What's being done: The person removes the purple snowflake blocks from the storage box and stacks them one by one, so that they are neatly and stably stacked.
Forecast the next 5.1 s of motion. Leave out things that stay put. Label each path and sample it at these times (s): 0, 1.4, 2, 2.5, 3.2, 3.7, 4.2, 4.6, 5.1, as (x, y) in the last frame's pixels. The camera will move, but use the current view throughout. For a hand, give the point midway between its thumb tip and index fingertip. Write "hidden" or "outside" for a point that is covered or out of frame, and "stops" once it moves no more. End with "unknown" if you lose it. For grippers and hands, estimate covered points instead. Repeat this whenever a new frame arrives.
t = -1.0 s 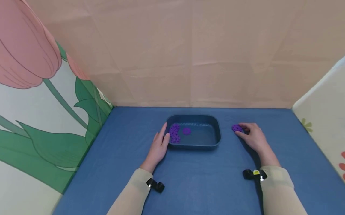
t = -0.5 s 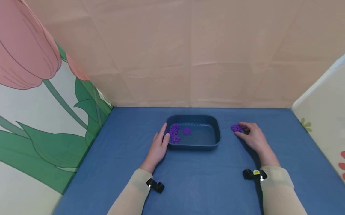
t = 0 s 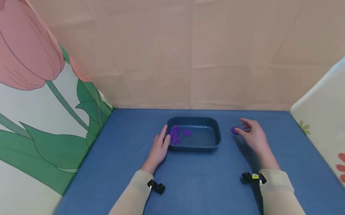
right hand: (244, 124) (195, 128) (193, 129) stops

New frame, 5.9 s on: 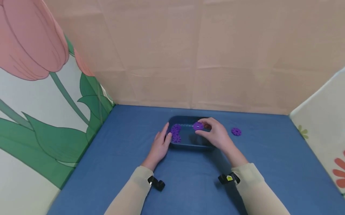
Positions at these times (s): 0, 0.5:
purple snowflake block: (198, 126) (209, 124)
right hand: (203, 127) (215, 125)

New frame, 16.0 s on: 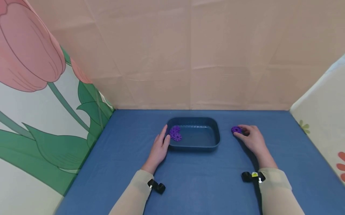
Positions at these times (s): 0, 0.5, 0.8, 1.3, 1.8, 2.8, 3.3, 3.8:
right hand: (244, 130) (244, 129) (244, 129) (244, 130) (245, 126) (197, 125) (186, 130) (183, 133)

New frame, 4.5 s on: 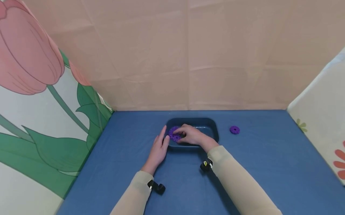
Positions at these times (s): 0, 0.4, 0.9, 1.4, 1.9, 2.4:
purple snowflake block: (176, 137) (176, 138) (178, 138) (179, 137) (179, 136) (180, 130)
right hand: (181, 138) (182, 139) (183, 138) (183, 139) (184, 137) (185, 131)

